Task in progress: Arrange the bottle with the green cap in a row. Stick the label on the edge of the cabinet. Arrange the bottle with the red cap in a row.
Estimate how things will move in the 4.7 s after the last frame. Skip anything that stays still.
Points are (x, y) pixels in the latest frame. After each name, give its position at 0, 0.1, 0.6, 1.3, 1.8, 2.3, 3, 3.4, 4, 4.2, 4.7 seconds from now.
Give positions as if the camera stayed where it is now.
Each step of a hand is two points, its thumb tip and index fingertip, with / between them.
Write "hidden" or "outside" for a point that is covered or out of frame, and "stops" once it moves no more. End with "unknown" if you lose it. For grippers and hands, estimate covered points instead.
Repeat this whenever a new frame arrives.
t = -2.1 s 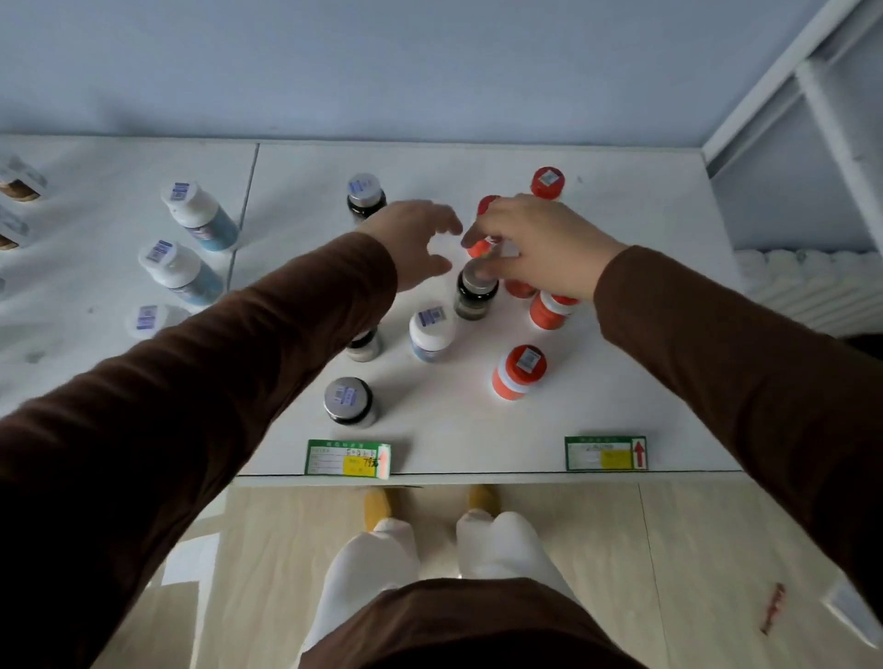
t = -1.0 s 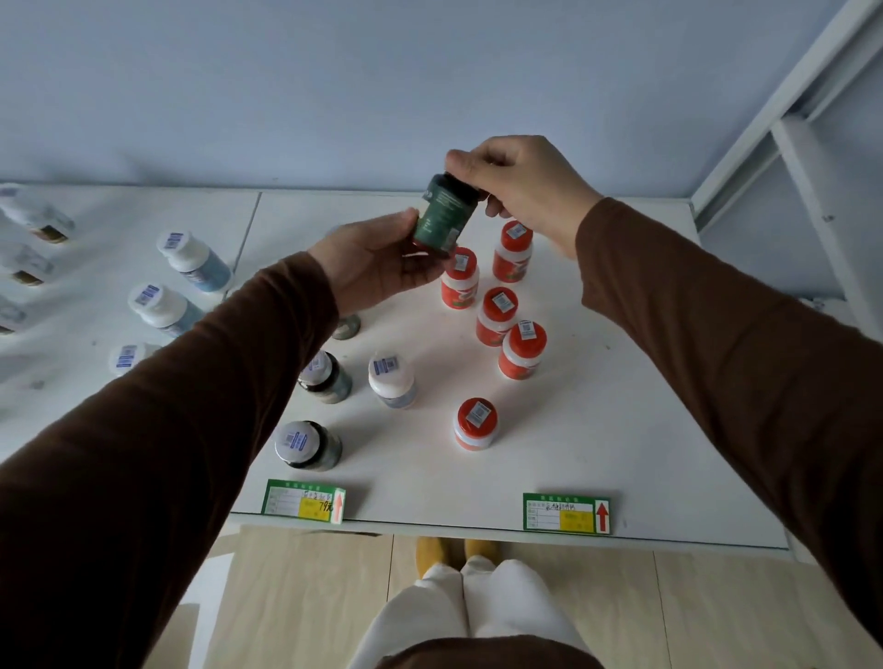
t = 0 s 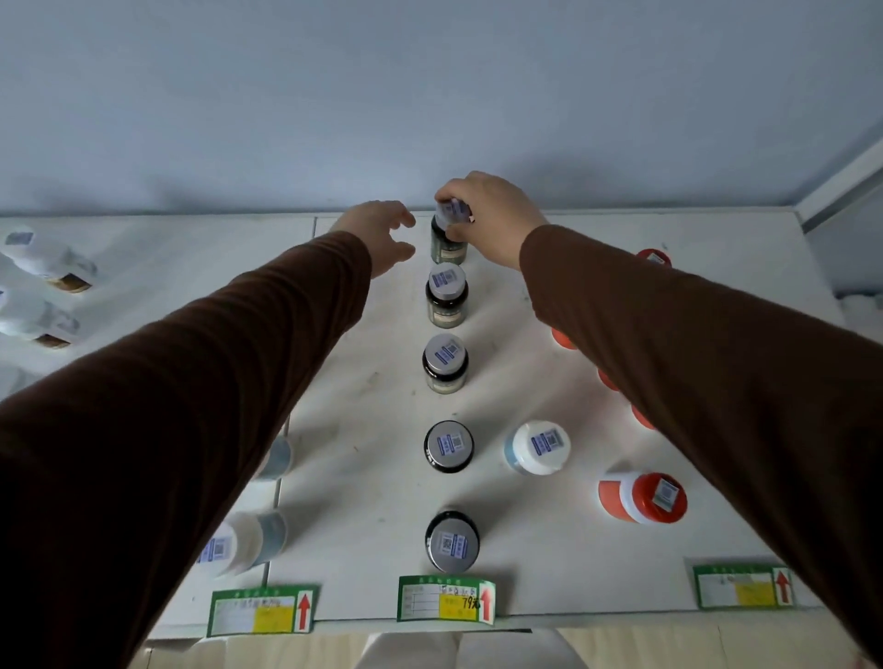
white bottle with blue label: (537, 447) (537, 447) (537, 447) (537, 447) (537, 447) (537, 447) (537, 447) (537, 447) (536, 435) (573, 400) (562, 347)
left hand: (411, 245)/(412, 220) (411, 247)/(412, 224) (431, 254)/(431, 222) (706, 629)/(706, 565) (738, 612)/(705, 558) (725, 597)/(707, 556) (716, 616)/(713, 573) (603, 581)/(592, 542) (563, 457)/(523, 439) (587, 432)/(559, 409) (551, 382)/(551, 354)
right hand: (451, 226)/(442, 202) (451, 227)/(441, 201) (505, 238)/(490, 207) (792, 642)/(774, 614) (808, 637)/(776, 665) (798, 606)/(741, 641) (794, 620)/(757, 665) (733, 591)/(726, 573) (556, 456)/(520, 418) (585, 396)/(565, 354) (576, 313)/(570, 278)

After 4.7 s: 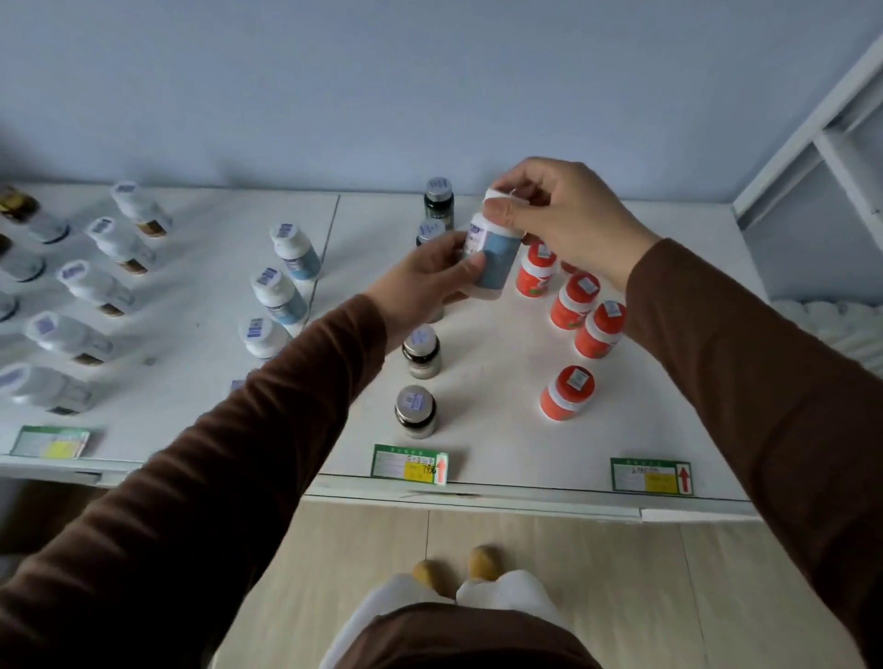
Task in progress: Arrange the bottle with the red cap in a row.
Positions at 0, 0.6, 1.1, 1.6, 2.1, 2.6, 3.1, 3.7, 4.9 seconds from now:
white bottle with blue label: (491, 246) (305, 184) (305, 207) stops
red-capped bottle: (567, 393) (567, 393) (567, 393) (567, 393) (567, 393) (567, 393) (567, 393) (567, 393) (645, 391)
left hand: (479, 262)/(487, 256) (296, 208)/(301, 191) (294, 222)/(303, 202) (275, 186)/(286, 166) (550, 365)/(550, 326) (631, 494)/(615, 458) (629, 480)/(611, 455) (582, 433)/(543, 406) (660, 423)/(643, 380)
right hand: (487, 203)/(493, 192) (293, 174)/(289, 152) (312, 198)/(289, 186) (333, 182)/(316, 160) (640, 344)/(625, 329) (701, 493)/(691, 531) (686, 485)/(657, 527) (610, 401)/(602, 362) (662, 405)/(642, 369)

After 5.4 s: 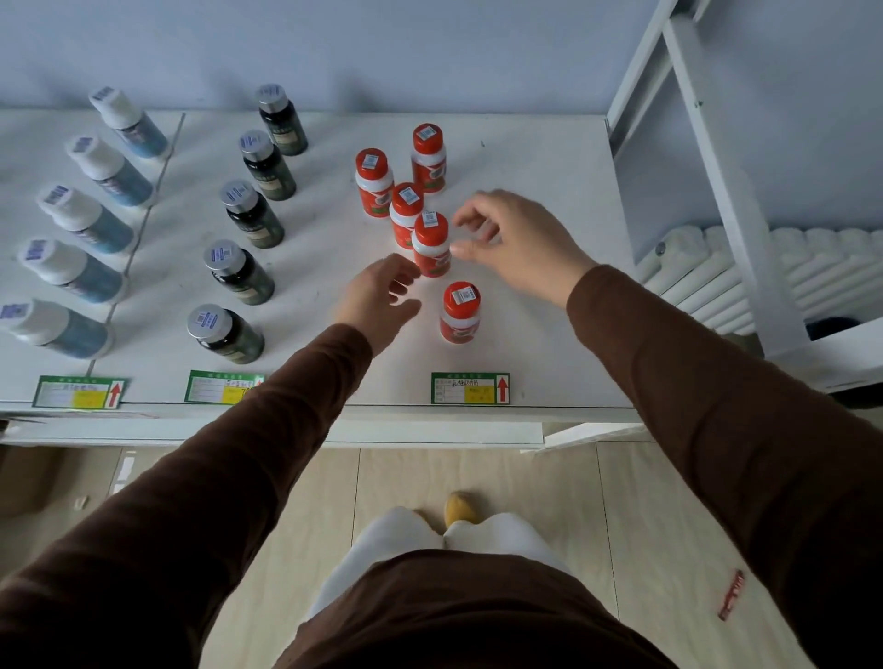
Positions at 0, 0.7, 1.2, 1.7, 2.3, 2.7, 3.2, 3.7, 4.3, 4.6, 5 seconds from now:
red-capped bottle: (430, 244) (422, 217) (438, 204) (463, 250) stops
red-capped bottle: (406, 215) (406, 215) (406, 215) (406, 215) (410, 218) (375, 186) (445, 171) (459, 199) stops
red-capped bottle: (428, 157) (428, 157) (428, 157) (428, 157) (428, 157) (428, 157) (428, 157) (428, 157) (429, 142) (417, 106) (425, 98)
left hand: (416, 303)/(415, 279) (394, 218)/(412, 208) (421, 217)/(434, 200) (436, 256)/(436, 232) (415, 241)/(397, 210) (344, 179)/(377, 191) (438, 187)/(435, 169) (430, 207)/(423, 175) (426, 169)/(414, 159) (387, 110)/(410, 122) (407, 113)/(420, 111)
right hand: (450, 244)/(458, 226) (402, 151)/(434, 174) (426, 170)/(436, 153) (455, 248)/(455, 217) (407, 210)/(392, 186) (346, 115)/(387, 145) (431, 147)/(437, 123) (448, 197)/(454, 168) (420, 125)/(424, 112) (404, 41)/(433, 76) (420, 56)/(431, 59)

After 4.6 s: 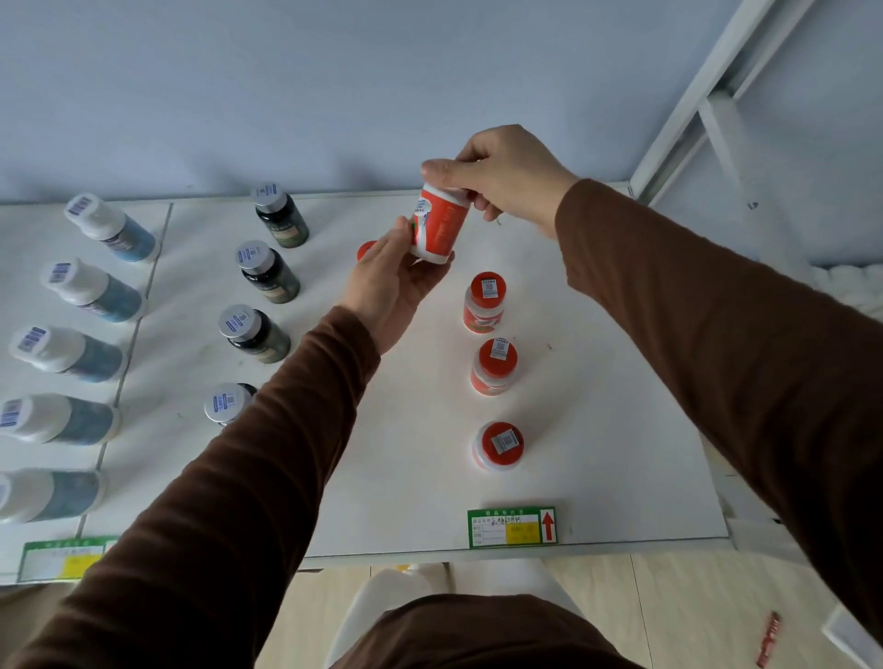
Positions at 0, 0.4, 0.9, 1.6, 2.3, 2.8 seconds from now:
red-capped bottle: (439, 221) (449, 215) (485, 242) (479, 235) stops
red-capped bottle: (366, 252) (366, 252) (366, 252) (377, 274) (389, 225) (465, 168)
left hand: (404, 223)/(428, 228) (428, 227)/(440, 217) (445, 265)/(443, 225) (394, 316)/(359, 282) (358, 230)/(398, 237) (436, 197)/(432, 175)
right hand: (425, 161)/(455, 184) (443, 173)/(451, 165) (481, 242)/(475, 213) (390, 269)/(358, 243) (356, 168)/(394, 180) (461, 162)/(458, 135)

